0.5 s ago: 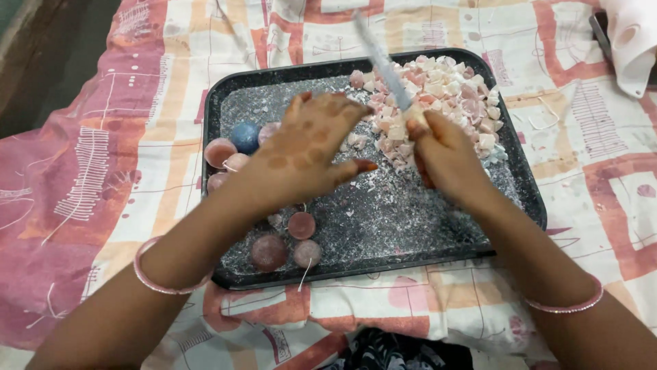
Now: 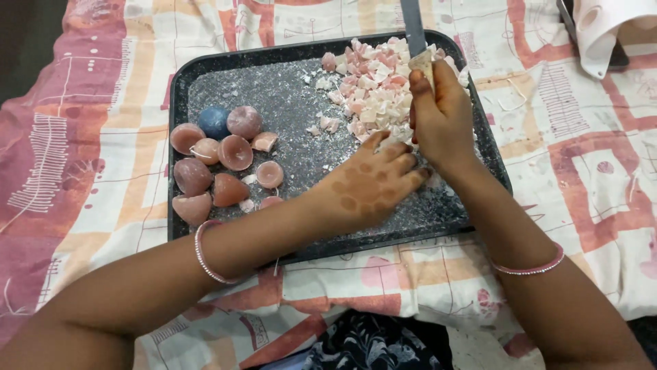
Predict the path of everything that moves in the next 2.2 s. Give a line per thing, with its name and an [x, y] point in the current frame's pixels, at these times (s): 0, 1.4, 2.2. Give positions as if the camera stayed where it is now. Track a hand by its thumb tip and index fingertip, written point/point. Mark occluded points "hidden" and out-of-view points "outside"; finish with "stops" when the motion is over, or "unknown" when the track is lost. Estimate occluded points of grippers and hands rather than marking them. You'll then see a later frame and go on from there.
knife with cream handle: [416, 46] [322, 150] [326, 128]
mauve wax candle piece: [244, 121] [248, 86] [276, 112]
left hand: [395, 190]/[419, 172] [266, 87]/[249, 79] [279, 117]/[279, 100]
right hand: [418, 69]/[417, 88] [344, 170]/[358, 167] [341, 154]/[357, 155]

